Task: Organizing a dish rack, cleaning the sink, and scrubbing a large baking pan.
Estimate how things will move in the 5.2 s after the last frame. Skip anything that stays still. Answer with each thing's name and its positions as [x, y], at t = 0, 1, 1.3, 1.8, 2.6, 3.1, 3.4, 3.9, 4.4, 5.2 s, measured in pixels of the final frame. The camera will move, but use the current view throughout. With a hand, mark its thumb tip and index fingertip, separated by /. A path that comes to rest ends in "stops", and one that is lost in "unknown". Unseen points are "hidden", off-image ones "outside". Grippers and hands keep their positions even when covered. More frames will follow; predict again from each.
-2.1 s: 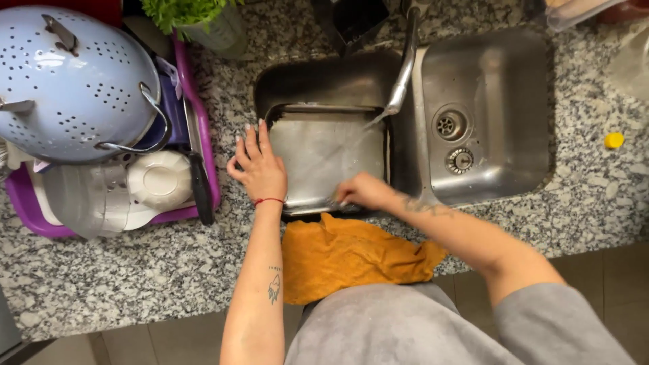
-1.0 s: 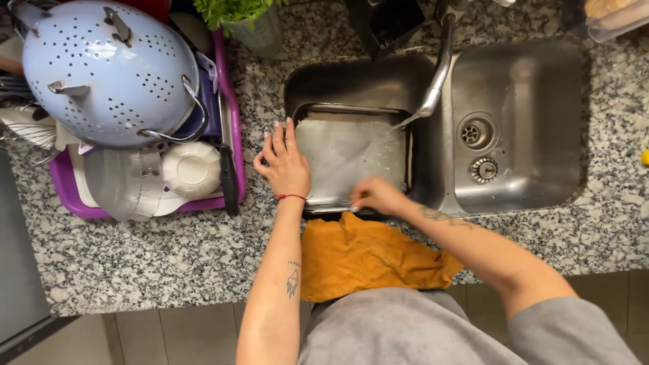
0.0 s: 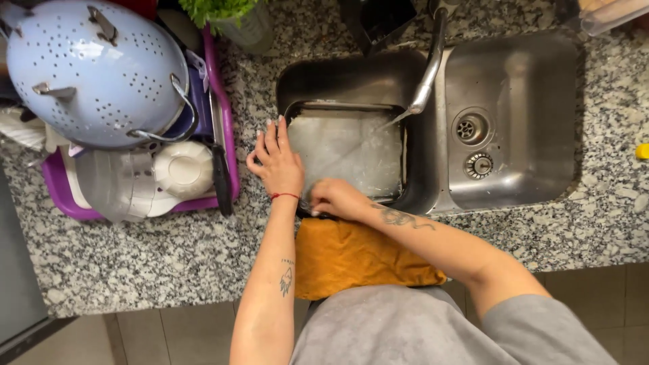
rectangular metal baking pan: [345, 157] [346, 159] [346, 155] [342, 152] [339, 154] [345, 159] [347, 165] [352, 168] [362, 167] [344, 171]
yellow sponge: hidden [305, 190] [301, 139] [303, 155] hidden hidden hidden hidden hidden hidden
gray steel wool scrubber: [313, 210] hidden hidden hidden [356, 129] [318, 194] hidden hidden hidden hidden
left hand: [285, 154]/[281, 120] [279, 144]/[281, 125] [277, 146]/[281, 127] [288, 142]/[276, 123] [285, 143]/[275, 125] [288, 150]/[280, 126] [290, 161]/[281, 134] [290, 193]/[292, 182] [299, 148]/[292, 131] [264, 189]/[233, 178]
right hand: [310, 214]/[315, 207] [299, 176]/[293, 178] [292, 135]/[293, 122] [294, 172]/[287, 159] [359, 134]/[357, 121] [319, 201]/[323, 194] [378, 197]/[380, 187] [398, 163]/[398, 162] [375, 108]/[380, 100] [418, 136]/[416, 117]

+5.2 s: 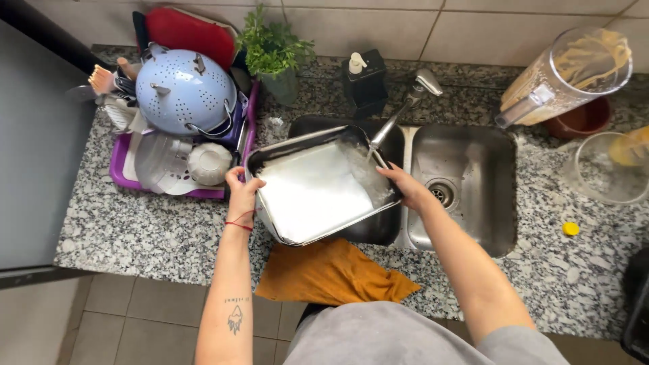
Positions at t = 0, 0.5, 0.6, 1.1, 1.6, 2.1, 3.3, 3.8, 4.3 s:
rectangular metal baking pan: [322, 186] [387, 187] [396, 188] [391, 187] [323, 163] [313, 187] [380, 171] [359, 182] [362, 184]
left hand: [261, 182]/[242, 171] [337, 217]/[325, 189] [342, 216]/[333, 187] [337, 162]/[331, 158] [251, 156]/[264, 141] [292, 172]/[287, 167] [410, 182]/[411, 155] [402, 153]/[395, 132] [374, 152]/[369, 132]
right hand: [380, 171]/[386, 164] [425, 192]/[437, 178] [428, 195]/[448, 181] [427, 228]/[453, 205] [371, 188]/[391, 174] [362, 166]/[344, 169] [449, 164]/[440, 169] [426, 173]/[415, 178] [426, 171]/[412, 176]

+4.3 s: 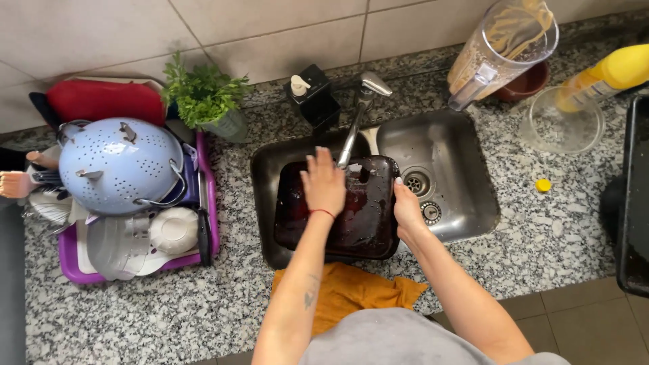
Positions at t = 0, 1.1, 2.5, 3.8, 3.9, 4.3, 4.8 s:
rectangular metal baking pan: [337, 206] [363, 210] [284, 210] [282, 221] [276, 213] [273, 214] [297, 212]
gray steel wool scrubber: hidden hidden [303, 167] [247, 164] [239, 222] [280, 217] hidden
left hand: [339, 170]/[328, 150] [305, 171]/[301, 175] [246, 206]/[257, 210] [237, 219]/[251, 222] [225, 220]/[241, 223] [227, 219]/[243, 219] [224, 227]/[233, 221]
right hand: [395, 177]/[383, 184] [434, 189]/[421, 191] [302, 171]/[302, 176] [255, 162]/[247, 159] [252, 229]/[246, 235] [287, 225]/[281, 217] [351, 171]/[344, 172]

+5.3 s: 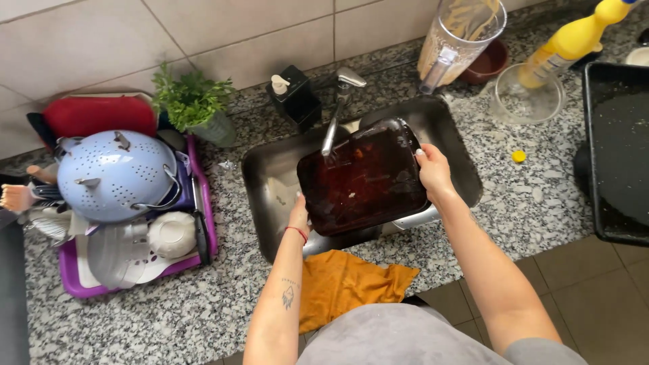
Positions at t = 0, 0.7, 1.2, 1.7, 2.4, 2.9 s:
rectangular metal baking pan: [362, 177] [314, 179] [282, 192] [347, 187] [450, 139] [428, 162]
left hand: [301, 189]/[308, 196] [254, 182]/[248, 171] [217, 200]/[211, 187] [281, 208]/[283, 201] [325, 156]/[336, 161] [363, 206]/[361, 205]
right hand: [420, 150]/[413, 148] [375, 159]/[369, 158] [329, 168]/[333, 167] [388, 159]/[398, 145] [474, 155]/[529, 126] [447, 210]/[470, 173]

